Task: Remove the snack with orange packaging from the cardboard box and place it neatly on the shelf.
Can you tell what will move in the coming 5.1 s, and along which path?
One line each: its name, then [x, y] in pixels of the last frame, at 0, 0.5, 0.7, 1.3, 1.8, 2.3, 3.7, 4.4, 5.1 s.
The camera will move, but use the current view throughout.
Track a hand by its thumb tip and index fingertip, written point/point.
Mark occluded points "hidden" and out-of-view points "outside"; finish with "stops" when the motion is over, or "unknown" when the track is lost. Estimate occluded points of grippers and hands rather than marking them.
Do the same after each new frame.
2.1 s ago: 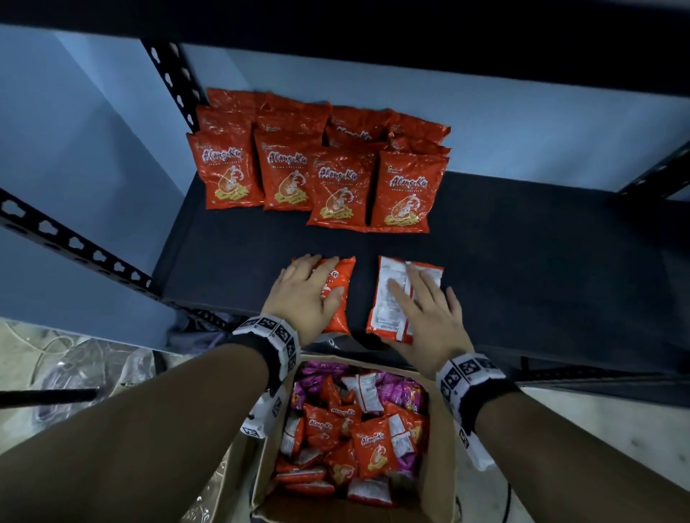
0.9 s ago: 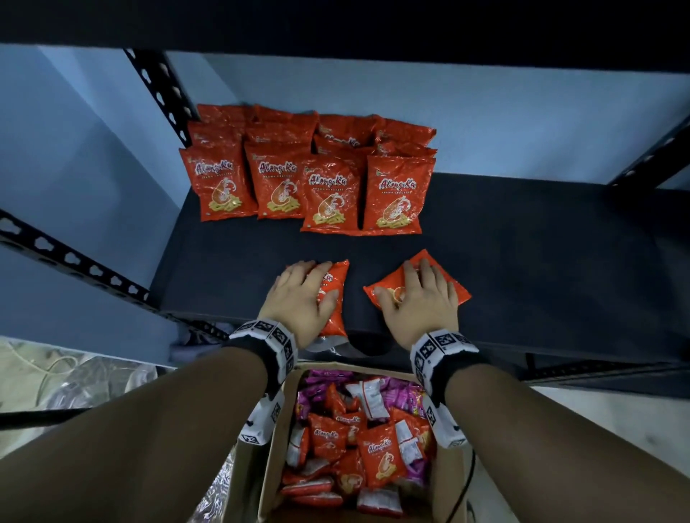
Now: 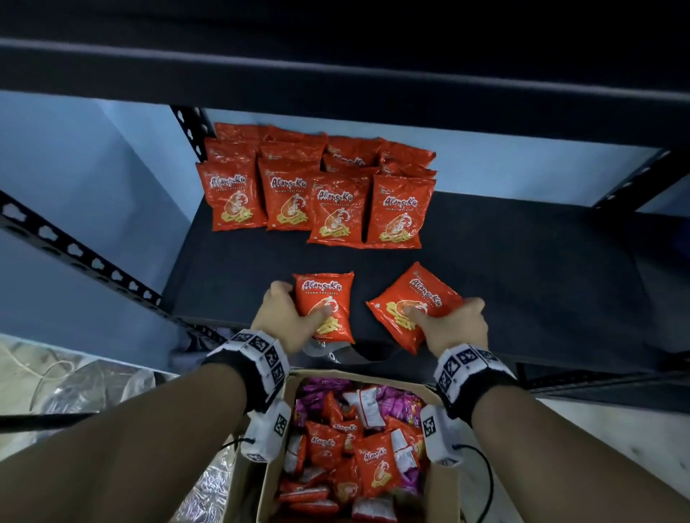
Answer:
orange prawn cracker bag: [325, 306] [303, 292] [252, 256] [226, 206] [225, 204] [221, 216] stops
orange prawn cracker bag: [415, 306] [375, 287] [328, 257] [285, 210] [280, 211] [281, 221] stops
orange prawn cracker bag: [332, 408] [332, 408] [332, 408] [332, 408] [332, 408] [332, 408] [336, 409] [354, 412] [381, 305]
orange prawn cracker bag: [347, 431] [347, 431] [347, 431] [347, 431] [347, 431] [347, 431] [351, 432] [405, 395] [441, 277]
left hand: [331, 308]/[291, 290] [308, 298]/[285, 292] [262, 264]/[235, 253] [233, 216]/[209, 199] [234, 221]/[205, 216] [270, 322]/[260, 324] [328, 414]/[327, 412] [343, 393]/[334, 387] [354, 304]/[342, 306]
right hand: [403, 309]/[458, 311] [370, 282]/[390, 281] [324, 251]/[341, 247] [296, 207]/[306, 207] [287, 230]/[292, 218] [325, 338]/[326, 340] [359, 427]/[363, 417] [414, 383]/[420, 387] [467, 266]/[484, 240]

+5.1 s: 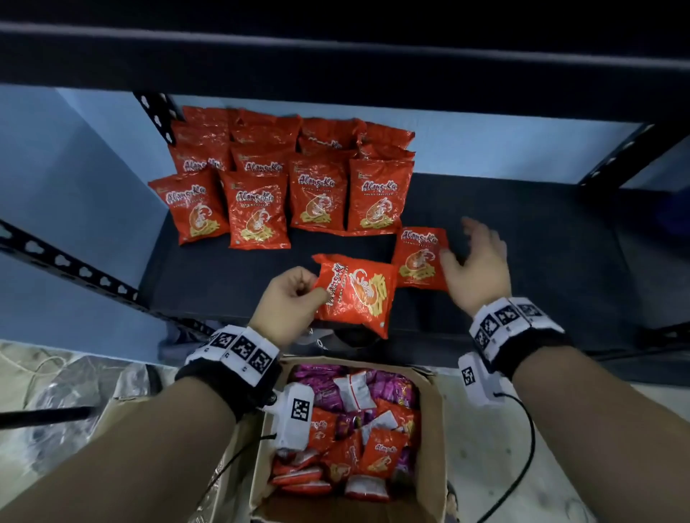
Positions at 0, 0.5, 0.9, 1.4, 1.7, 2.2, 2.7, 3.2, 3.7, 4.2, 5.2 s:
orange prawn cracker bag: [355, 293] [351, 303] [342, 320] [338, 324] [337, 316] [336, 296] [328, 285] [321, 283] stops
orange prawn cracker bag: [422, 258] [422, 258] [422, 258] [422, 258] [422, 258] [422, 258] [422, 263] [432, 306] [434, 325] [424, 342] [432, 336]
left hand: [329, 293]/[317, 295] [332, 319]/[322, 299] [327, 337]/[324, 316] [301, 302]/[313, 315] [299, 289]/[295, 309] [299, 270]/[292, 287] [330, 271]/[300, 254] [402, 274]/[405, 283] [421, 310]/[420, 318] [394, 312]/[396, 319] [392, 317]/[393, 322]
right hand: [445, 250]/[462, 222] [388, 276]/[386, 296] [378, 307]/[383, 319] [387, 300]/[383, 319] [391, 292]/[388, 308] [392, 274]/[395, 292] [414, 268]/[442, 274] [439, 311]/[446, 288] [453, 302]/[448, 307] [445, 318]/[441, 323] [472, 321]/[473, 342]

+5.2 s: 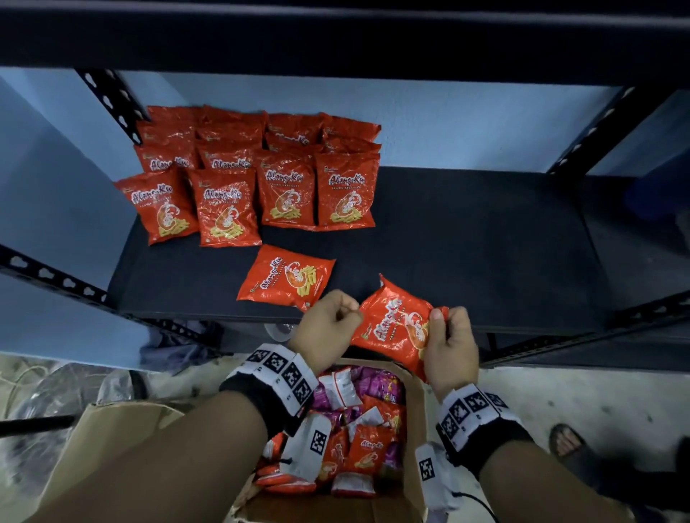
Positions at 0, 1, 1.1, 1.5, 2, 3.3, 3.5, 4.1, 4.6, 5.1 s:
orange prawn cracker bag: [287, 278] [287, 278] [280, 274] [295, 278] [290, 288] [287, 202] stops
orange prawn cracker bag: [397, 325] [375, 310] [379, 300] [376, 290] [354, 273] [352, 211] stops
orange prawn cracker bag: [301, 426] [301, 426] [301, 426] [301, 426] [301, 426] [301, 426] [301, 426] [301, 426] [309, 431] [303, 402]
orange prawn cracker bag: [369, 449] [369, 449] [369, 449] [369, 449] [369, 449] [369, 449] [369, 449] [369, 449] [362, 452] [350, 423]
left hand: [358, 308]/[360, 312] [358, 272]/[352, 284] [334, 266]/[318, 271] [297, 306]/[303, 281] [287, 301]/[261, 290] [291, 243]/[286, 230] [298, 280]/[288, 274] [310, 410]/[310, 406] [305, 420]/[309, 403] [298, 389]/[301, 386]
right hand: [438, 309]/[440, 330] [369, 313]/[382, 300] [375, 304]/[392, 303] [372, 289]/[388, 291] [350, 267]/[363, 267] [343, 237]/[336, 235] [344, 278]/[342, 280] [362, 440]/[365, 427] [361, 436]/[366, 429] [361, 412]/[359, 409]

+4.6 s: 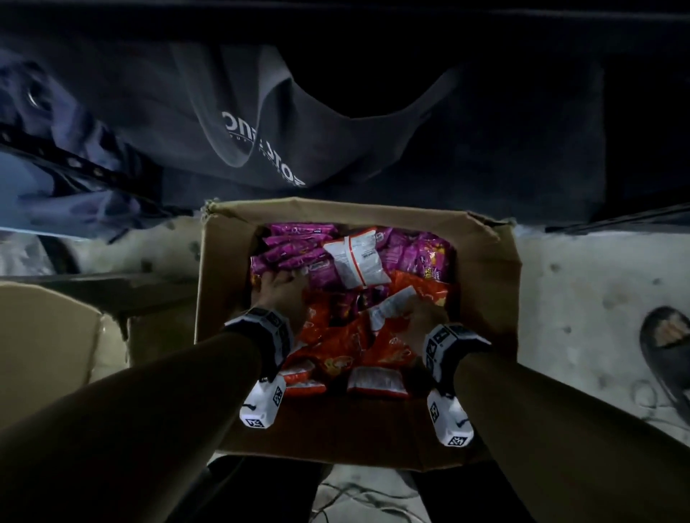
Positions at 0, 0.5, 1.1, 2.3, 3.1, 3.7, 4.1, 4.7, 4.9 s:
orange prawn cracker bag: [313, 318] [295, 281] hidden hidden hidden hidden hidden outside outside
orange prawn cracker bag: [392, 345] [387, 316] hidden hidden outside outside hidden hidden hidden
left hand: [305, 304]/[311, 280] [285, 257]/[290, 251] unknown
right hand: [390, 324]/[396, 315] [407, 297]/[403, 292] unknown

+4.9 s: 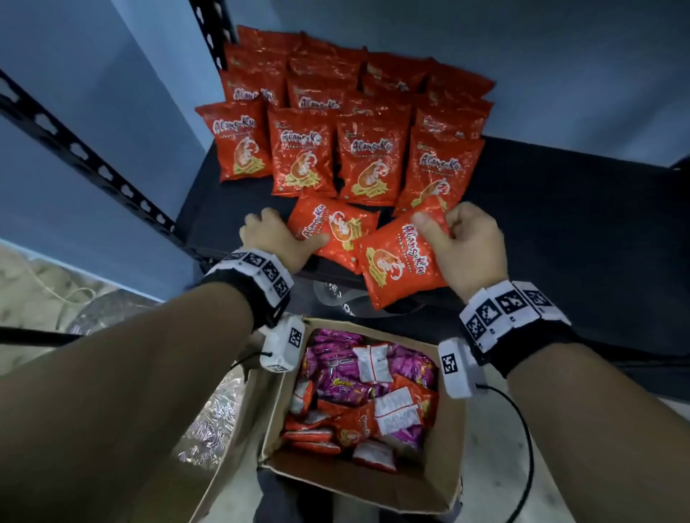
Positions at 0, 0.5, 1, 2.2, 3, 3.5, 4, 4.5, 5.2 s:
orange prawn cracker bag: [333, 229] [289, 204] [239, 155] [242, 139] [236, 144] stops
orange prawn cracker bag: [403, 254] [346, 224] [290, 168] [297, 151] [301, 163] stops
orange prawn cracker bag: [303, 397] [303, 397] [303, 397] [303, 397] [303, 397] [305, 393] [307, 389] [318, 390] [374, 328]
orange prawn cracker bag: [373, 363] [373, 363] [373, 363] [373, 363] [373, 363] [373, 363] [372, 362] [370, 368] [439, 321]
left hand: [329, 233]/[274, 222] [279, 209]/[260, 194] [218, 137]/[210, 119] [252, 154]/[187, 113] [289, 292]/[284, 290] [325, 379]/[322, 372] [321, 391]/[309, 383] [323, 374]/[318, 381] [363, 289]/[355, 301]
right hand: [418, 213]/[443, 235] [344, 203]/[355, 202] [276, 142]/[277, 125] [295, 194]/[303, 107] [313, 319]/[325, 325] [366, 384]/[376, 388] [366, 375]/[387, 364] [368, 375]/[377, 369] [457, 315]/[465, 316]

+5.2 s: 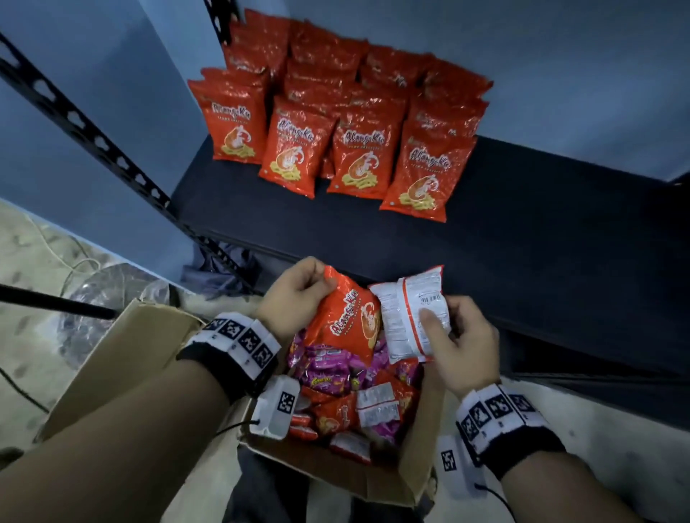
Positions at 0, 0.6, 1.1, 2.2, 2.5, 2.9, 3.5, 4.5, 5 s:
orange prawn cracker bag: [345, 314] [394, 273] [378, 281] [313, 241] [311, 245] [330, 238] [343, 232] [349, 199] [349, 199]
orange prawn cracker bag: [412, 314] [490, 257] [491, 260] [491, 260] [491, 260] [491, 260] [484, 251] [382, 249] [377, 243]
left hand: [338, 275]/[327, 286] [373, 235]/[376, 241] [353, 229]/[342, 256] [316, 200]/[295, 215] [312, 201]/[297, 204] [328, 241]/[309, 234] [344, 222]/[308, 217] [355, 208]/[349, 217] [331, 201]/[325, 226]
right hand: [427, 308]/[435, 311] [481, 242]/[508, 241] [422, 256]/[423, 285] [355, 251]/[370, 238] [311, 256]/[323, 236] [350, 240]/[372, 226] [444, 261]/[492, 223] [450, 207]/[391, 221] [432, 214]/[413, 242]

